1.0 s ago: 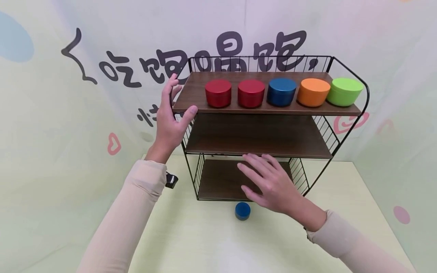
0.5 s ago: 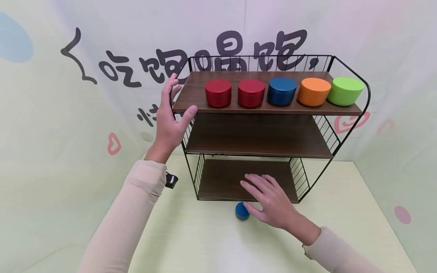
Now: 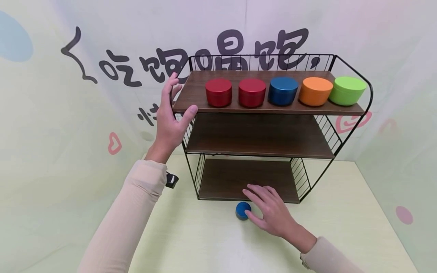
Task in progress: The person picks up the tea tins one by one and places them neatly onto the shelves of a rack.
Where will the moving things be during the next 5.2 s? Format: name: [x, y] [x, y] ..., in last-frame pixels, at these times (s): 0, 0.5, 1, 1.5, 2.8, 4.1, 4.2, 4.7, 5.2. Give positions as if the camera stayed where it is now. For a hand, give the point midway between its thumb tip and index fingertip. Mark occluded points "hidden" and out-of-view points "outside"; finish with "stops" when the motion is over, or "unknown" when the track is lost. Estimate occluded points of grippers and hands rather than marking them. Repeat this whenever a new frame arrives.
round blue tea tin: [243, 210] [243, 210] [243, 210] [243, 210] [239, 210] [228, 199] [226, 198] [224, 190] [218, 179]
right hand: [237, 201] [239, 204] [237, 206] [235, 207] [231, 211] [219, 201] [218, 201] [215, 193] [208, 185]

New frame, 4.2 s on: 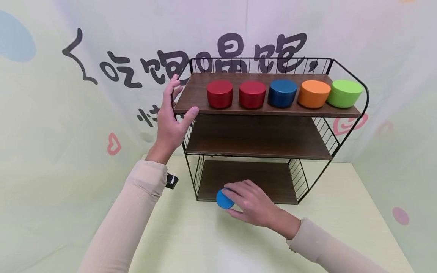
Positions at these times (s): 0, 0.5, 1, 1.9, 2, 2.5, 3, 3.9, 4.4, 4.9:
round blue tea tin: [226, 199] [223, 191] [218, 180] [208, 145] [204, 139] [196, 118] [190, 99] [188, 93] stops
right hand: [218, 201] [215, 194] [208, 185] [198, 151] [196, 145] [187, 123] [179, 103] [178, 94] [181, 95] unknown

